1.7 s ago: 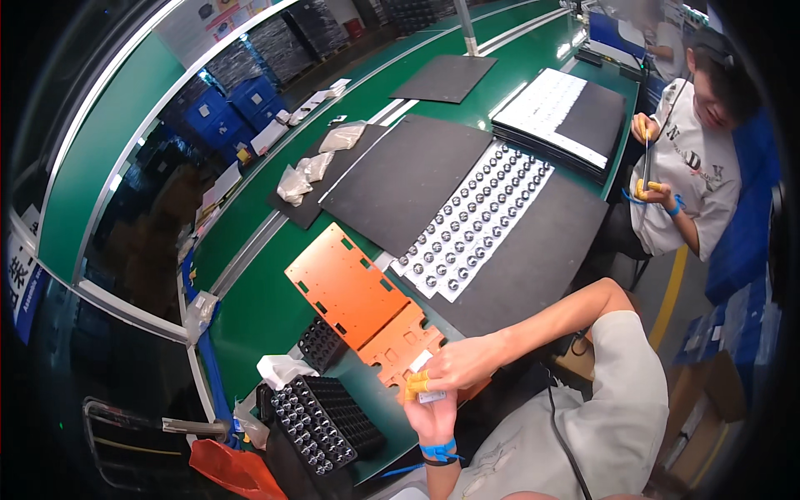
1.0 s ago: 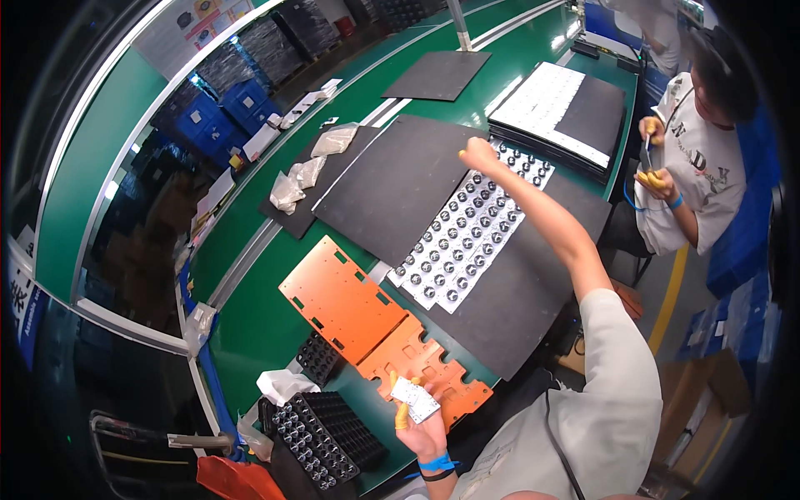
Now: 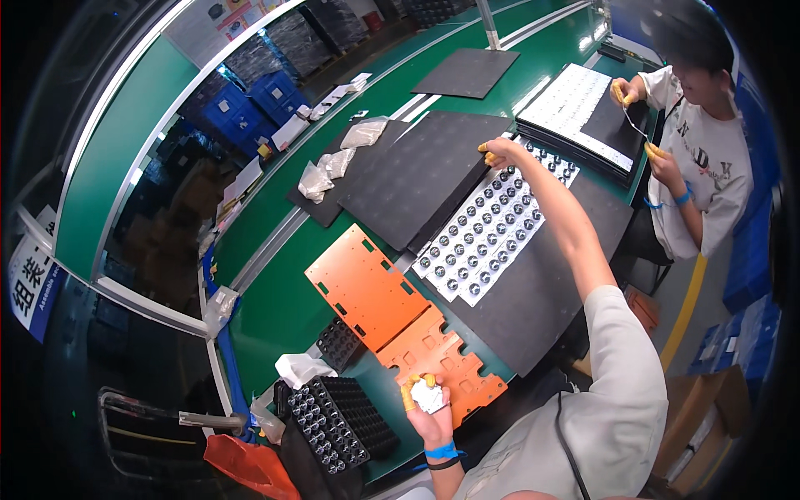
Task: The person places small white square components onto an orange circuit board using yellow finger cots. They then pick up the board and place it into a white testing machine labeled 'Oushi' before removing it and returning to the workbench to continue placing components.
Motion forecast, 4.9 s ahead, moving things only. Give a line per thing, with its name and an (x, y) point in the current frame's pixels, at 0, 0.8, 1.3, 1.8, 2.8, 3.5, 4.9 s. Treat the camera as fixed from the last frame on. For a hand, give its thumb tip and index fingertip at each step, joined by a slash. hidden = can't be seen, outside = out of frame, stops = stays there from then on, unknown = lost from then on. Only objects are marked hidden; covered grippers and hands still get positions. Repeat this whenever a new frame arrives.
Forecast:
black foam sheet: (422, 177) (425, 95) (622, 169) (731, 332) (613, 403) (578, 401) (602, 391)
left hand: (401, 386)/(417, 379) (398, 376)/(412, 372) (400, 378)/(411, 373) (400, 378)/(408, 375) (392, 385)/(401, 377) (391, 386)/(400, 376) (400, 389)/(414, 379)
right hand: (482, 146)/(484, 154) (484, 59)/(478, 69) unknown

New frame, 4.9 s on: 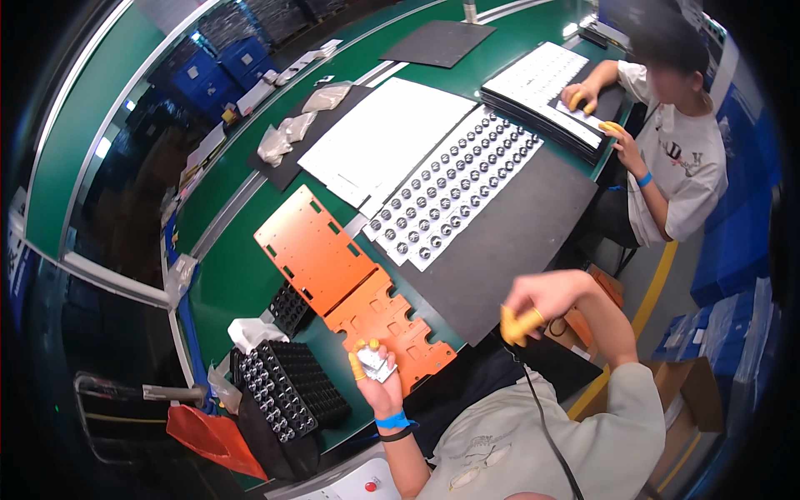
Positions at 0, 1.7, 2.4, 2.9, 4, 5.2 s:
stack of small white square boards: (375, 365) (382, 363) (381, 361) (382, 351) (376, 401) (380, 404)
left hand: (348, 356)/(362, 346) (356, 353)/(369, 345) (354, 352)/(368, 345) (356, 345)/(369, 329) (364, 405)/(356, 380) (356, 393)/(371, 375)
right hand: (510, 334)/(513, 340) (375, 198)/(374, 196) (380, 182)/(378, 179) (353, 270)/(321, 259) (277, 379)/(285, 362) (389, 397)/(367, 387)

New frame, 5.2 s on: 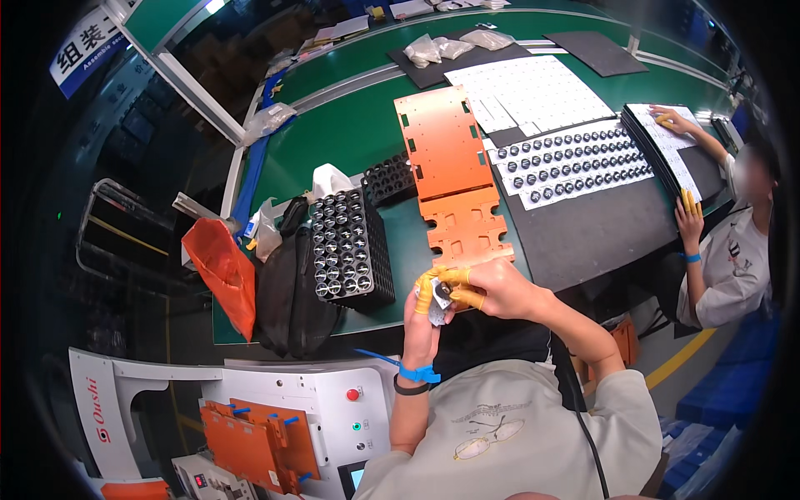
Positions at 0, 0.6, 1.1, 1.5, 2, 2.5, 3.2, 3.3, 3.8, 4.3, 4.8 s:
stack of small white square boards: (436, 306) (434, 307) (451, 277) (452, 277) (444, 284) (436, 315) (424, 301) (426, 291) (435, 292) (435, 299) (430, 310)
small white square board: (438, 295) (439, 298) (492, 234) (489, 214) stops
small white square board: hidden hidden hidden hidden hidden hidden hidden hidden (426, 275) (428, 282) (420, 291)
round black component: hidden hidden hidden hidden hidden hidden hidden hidden (440, 275) (432, 279) (425, 292)
left hand: (422, 283)/(443, 274) (434, 291)/(443, 278) (451, 263)/(457, 251) (450, 262)/(456, 248) (439, 270)/(447, 253) (422, 300)/(435, 284) (405, 284)/(431, 273) (403, 275)/(431, 262) (406, 273)/(438, 254) (409, 287)/(435, 265) (406, 294)/(426, 270)
right hand: (457, 299)/(443, 279) (466, 312)/(466, 296) (496, 236)/(500, 230) (495, 212)/(506, 223) (488, 210)/(505, 207) (350, 226)/(361, 213) (379, 227)/(393, 221) (408, 227)/(415, 223) (451, 285)/(443, 267) (443, 287)/(432, 264) (438, 299)/(427, 276)

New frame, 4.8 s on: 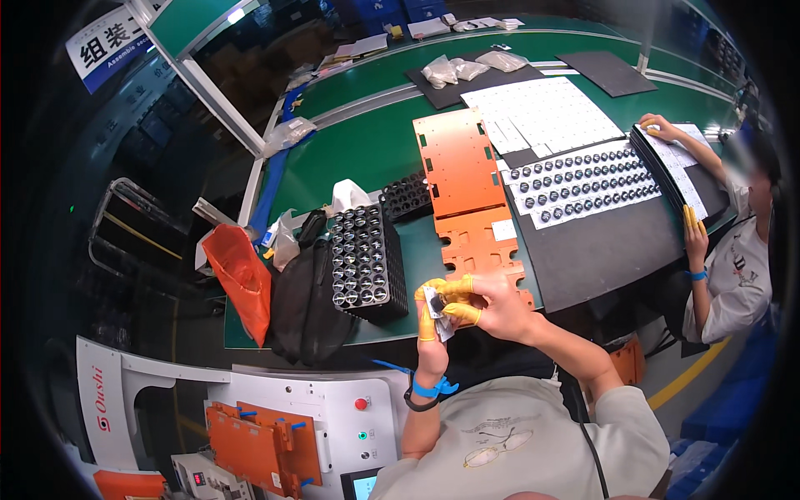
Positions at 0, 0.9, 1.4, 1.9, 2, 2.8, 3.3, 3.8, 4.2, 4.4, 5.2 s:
stack of small white square boards: (441, 321) (460, 314) (459, 298) (470, 300) (472, 300) (488, 302) (464, 293) (457, 307) (439, 329) (438, 332) (421, 320)
small white square board: (432, 302) (457, 302) (466, 286) (492, 280) (502, 281) (512, 284) (509, 258) stops
round black component: (438, 304) (461, 302) (471, 285) hidden hidden hidden hidden hidden hidden hidden hidden
left hand: (418, 306)/(439, 283) (452, 306)/(461, 288) (463, 290)/(469, 277) (493, 287)/(485, 266) (500, 294)/(493, 268) (503, 296)/(491, 268) (480, 279)/(464, 261) (450, 290)/(456, 268) (421, 312)/(445, 295) (422, 317)/(439, 297) (426, 324)/(418, 288)
right hand: (449, 310)/(440, 289) (475, 303)/(466, 287) (481, 293)/(474, 282) (496, 288)/(491, 282) (505, 290)/(498, 287) (519, 282)/(513, 290) (519, 257)/(523, 271) (517, 256)/(529, 264) (386, 248)/(392, 235) (361, 227)/(371, 215) (439, 293)/(434, 275)

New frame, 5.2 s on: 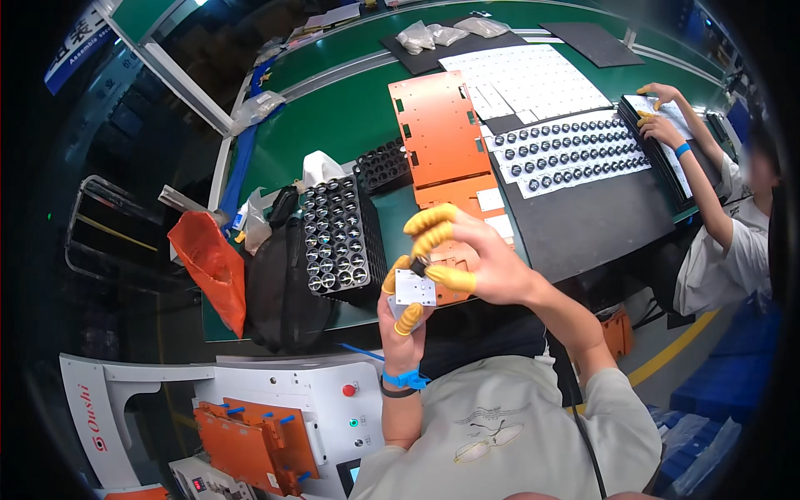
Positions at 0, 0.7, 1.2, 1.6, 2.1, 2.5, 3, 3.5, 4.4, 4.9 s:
stack of small white square boards: (408, 300) (414, 310) (447, 304) (435, 277) (435, 288) (432, 301) (417, 310) (418, 297) (444, 298) (444, 312)
small white square board: (415, 289) (430, 293) (449, 272) (518, 241) (504, 259) (512, 251) stops
small white square board: hidden hidden hidden hidden hidden hidden hidden (413, 289) (444, 291) (453, 298)
round black component: (420, 265) (442, 291) (456, 270) hidden hidden hidden hidden hidden hidden hidden
round black component: hidden hidden hidden hidden hidden hidden hidden (421, 257) (458, 283) (467, 294)
left hand: (414, 305)/(402, 264) (450, 311)/(415, 267) (433, 282)/(449, 262) (418, 255)/(428, 236) (438, 282)/(430, 255) (430, 302)/(433, 274) (393, 295)/(429, 282) (398, 288)/(422, 263) (431, 287)/(445, 269) (469, 312)/(446, 281)
right hand: (428, 271)/(420, 251) (458, 296)/(447, 276) (470, 289)/(463, 261) (523, 238)/(530, 242) (508, 258)/(527, 267) (441, 213)/(467, 219) (339, 185)/(340, 173) (429, 266)/(418, 245) (468, 293)/(456, 271) (477, 302)/(470, 280)

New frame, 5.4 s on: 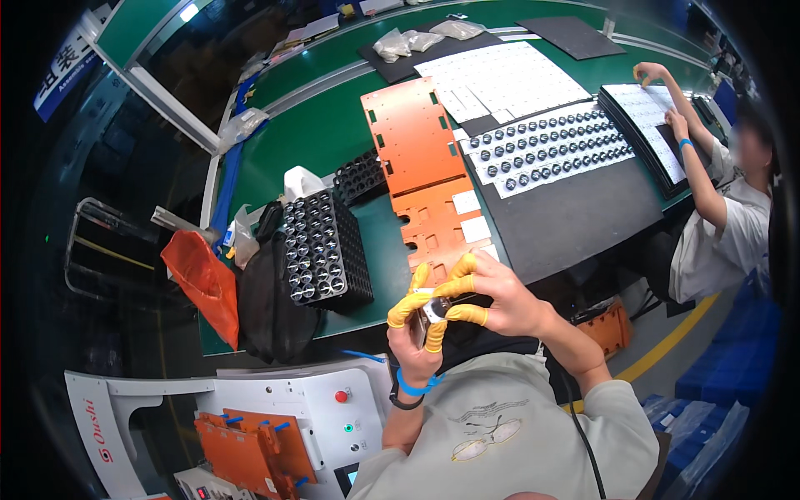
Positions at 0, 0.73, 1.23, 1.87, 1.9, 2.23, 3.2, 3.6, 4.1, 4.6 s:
stack of small white square boards: (420, 322) (439, 317) (433, 313) (417, 310) (417, 310) (418, 307) (402, 289) (399, 294) (398, 303) (398, 316)
small white square board: (432, 309) (450, 297) (447, 296) (442, 295) (442, 294) (443, 287) (423, 276) stops
round black component: (440, 306) (459, 298) (456, 297) (444, 289) (442, 290) hidden hidden hidden hidden hidden
left hand: (446, 318)/(420, 295) (467, 310)/(447, 290) (463, 312)/(439, 287) (442, 297)/(431, 278) (443, 297)/(431, 280) (434, 293)/(426, 287) (412, 280)/(403, 282) (411, 289)/(398, 287) (382, 323)/(397, 314) (382, 316)/(399, 297)
right hand: (451, 317)/(443, 293) (467, 308)/(454, 288) (462, 310)/(455, 282) (456, 297)/(459, 283) (456, 297)/(459, 284) (456, 297)/(455, 279) (666, 338)/(632, 409) (412, 300)/(386, 257) (318, 296)/(324, 282) (393, 307)/(396, 286)

